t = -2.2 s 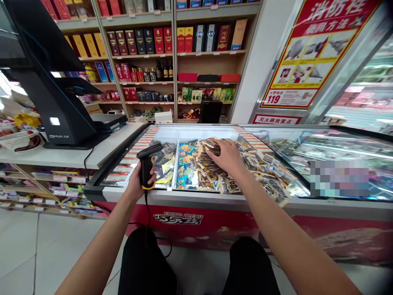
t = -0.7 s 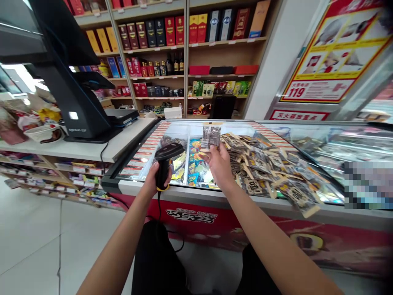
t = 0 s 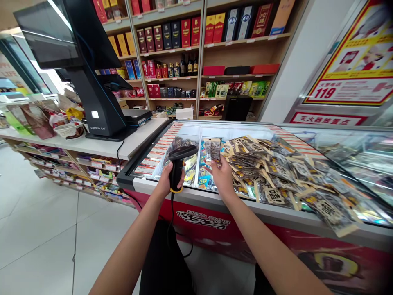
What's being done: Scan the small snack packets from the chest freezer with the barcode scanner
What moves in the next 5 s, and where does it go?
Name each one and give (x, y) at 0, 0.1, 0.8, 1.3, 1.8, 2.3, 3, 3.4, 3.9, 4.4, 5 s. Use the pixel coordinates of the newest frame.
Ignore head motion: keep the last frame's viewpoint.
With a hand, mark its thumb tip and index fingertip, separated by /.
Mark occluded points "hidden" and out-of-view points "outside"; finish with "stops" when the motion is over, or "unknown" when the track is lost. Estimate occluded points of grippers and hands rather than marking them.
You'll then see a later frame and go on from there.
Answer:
black and yellow barcode scanner: (179, 163) (174, 160) (139, 160) (145, 159) (170, 162) (171, 163) (169, 164) (171, 164) (157, 160) (160, 159) (166, 161)
small tan and black snack packet: (212, 150) (210, 151) (154, 155) stops
small tan and black snack packet: hidden hidden hidden hidden (249, 150) (274, 134) (205, 154) (206, 154) (194, 151) (172, 156) (168, 153)
left hand: (173, 161)/(185, 166) (168, 160)/(180, 164) (133, 157)/(144, 165) (141, 157)/(151, 164) (168, 160)/(175, 168) (166, 161)/(176, 167) (164, 161)/(174, 167) (166, 160)/(173, 171) (150, 156)/(163, 162) (153, 154)/(166, 162) (162, 157)/(173, 163)
right hand: (211, 160)/(211, 150) (209, 159)/(209, 150) (160, 166)/(155, 152) (225, 145)/(225, 134) (244, 156)/(247, 143) (270, 137)/(260, 132) (206, 152)/(205, 149) (206, 152)/(205, 148) (190, 157)/(193, 148) (177, 161)/(176, 157) (206, 148)/(204, 137)

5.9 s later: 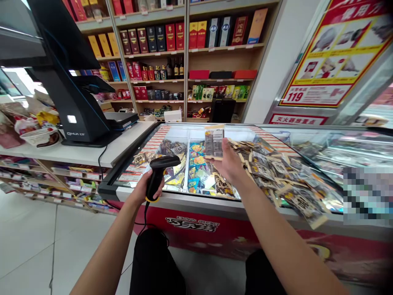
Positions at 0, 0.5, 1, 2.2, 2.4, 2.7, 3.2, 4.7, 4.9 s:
black and yellow barcode scanner: (158, 172) (161, 174) (162, 174) (153, 168) (152, 168) (153, 168) (154, 169) (132, 167) (135, 167)
small tan and black snack packet: (214, 154) (195, 155) (196, 154) hidden hidden hidden hidden hidden hidden
small tan and black snack packet: hidden hidden hidden (226, 153) (224, 153) (218, 139) (194, 156) (182, 154) (185, 144)
left hand: (152, 169)/(166, 177) (157, 170)/(167, 180) (157, 169)/(167, 179) (148, 167)/(160, 170) (148, 167)/(160, 171) (148, 166)/(160, 172) (148, 166)/(161, 172) (127, 165)/(137, 178) (130, 163)/(139, 175)

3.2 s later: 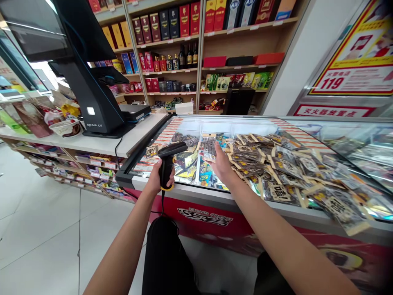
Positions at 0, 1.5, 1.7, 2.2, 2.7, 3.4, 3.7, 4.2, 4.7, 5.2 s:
black and yellow barcode scanner: (168, 161) (147, 158) (149, 158) (164, 158) (168, 160) (161, 157) (164, 158) (167, 161) stops
small tan and black snack packet: (209, 149) (195, 147) (199, 137) (198, 148) (196, 148) (173, 150) hidden hidden hidden hidden
small tan and black snack packet: hidden hidden hidden hidden hidden hidden hidden (255, 151) (233, 152) (211, 154)
left hand: (162, 157)/(175, 164) (142, 156)/(151, 169) (145, 154)/(153, 166) (159, 156)/(170, 163) (163, 156)/(173, 166) (154, 153)/(167, 161) (159, 154)/(169, 165) (162, 155)/(170, 168) (162, 156)/(170, 168) (165, 157)/(175, 166)
right hand: (215, 140)/(206, 137) (196, 152)/(199, 147) (196, 138)/(196, 137) (202, 145)/(194, 144) (200, 146)/(192, 141) (170, 148)/(168, 145) (194, 151)/(192, 138) (245, 156)/(248, 153) unknown

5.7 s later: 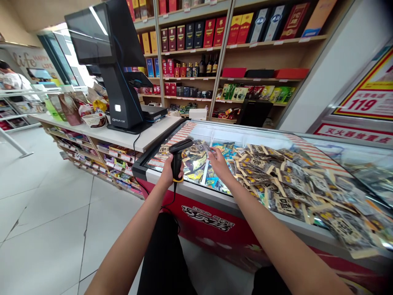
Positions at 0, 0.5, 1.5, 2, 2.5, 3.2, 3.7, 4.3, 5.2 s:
black and yellow barcode scanner: (177, 156) (177, 155) (179, 158) (188, 167) (187, 164) (178, 156) (180, 159) (180, 159) (182, 162)
small tan and black snack packet: (209, 149) (191, 150) hidden hidden hidden hidden hidden hidden hidden
small tan and black snack packet: hidden hidden hidden (220, 153) (211, 148) (201, 143) hidden hidden hidden
small tan and black snack packet: hidden hidden hidden hidden hidden hidden (255, 153) (254, 154) (238, 155)
left hand: (172, 151)/(180, 163) (173, 151)/(180, 163) (175, 152)/(182, 164) (185, 160)/(190, 172) (183, 158)/(189, 169) (173, 152)/(180, 164) (176, 153)/(182, 166) (177, 155)/(184, 164) (179, 157)/(186, 167)
right hand: (208, 152)/(207, 149) (192, 149)/(193, 141) unknown

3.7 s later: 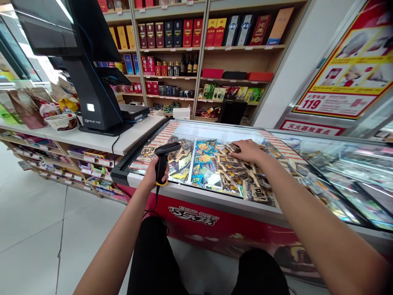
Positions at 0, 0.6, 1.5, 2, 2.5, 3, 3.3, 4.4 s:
small tan and black snack packet: (234, 148) (233, 149) (219, 151) (216, 158) (209, 159) (176, 143) (177, 137) hidden
left hand: (159, 154)/(165, 166) (160, 155)/(168, 164) (162, 158)/(170, 166) (162, 158)/(173, 167) (159, 155)/(169, 163) (151, 152)/(162, 161) (153, 152)/(163, 161) (160, 156)/(167, 165)
right hand: (230, 153)/(232, 143) (235, 154)/(234, 147) (229, 143)/(216, 143) (220, 147)/(209, 151) (210, 152)/(203, 150) (172, 144)/(173, 138) (174, 137)/(172, 134) (256, 127)/(249, 136)

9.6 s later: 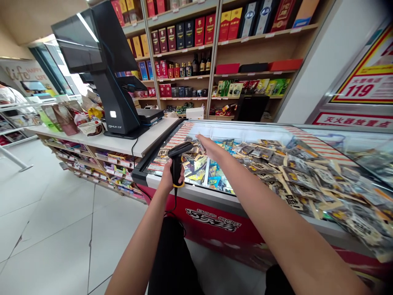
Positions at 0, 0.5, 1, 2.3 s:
small tan and black snack packet: hidden hidden (260, 151) (222, 151)
right hand: (195, 136)/(196, 139) (224, 147)/(226, 146) (262, 155)/(261, 149) (223, 153)/(230, 154)

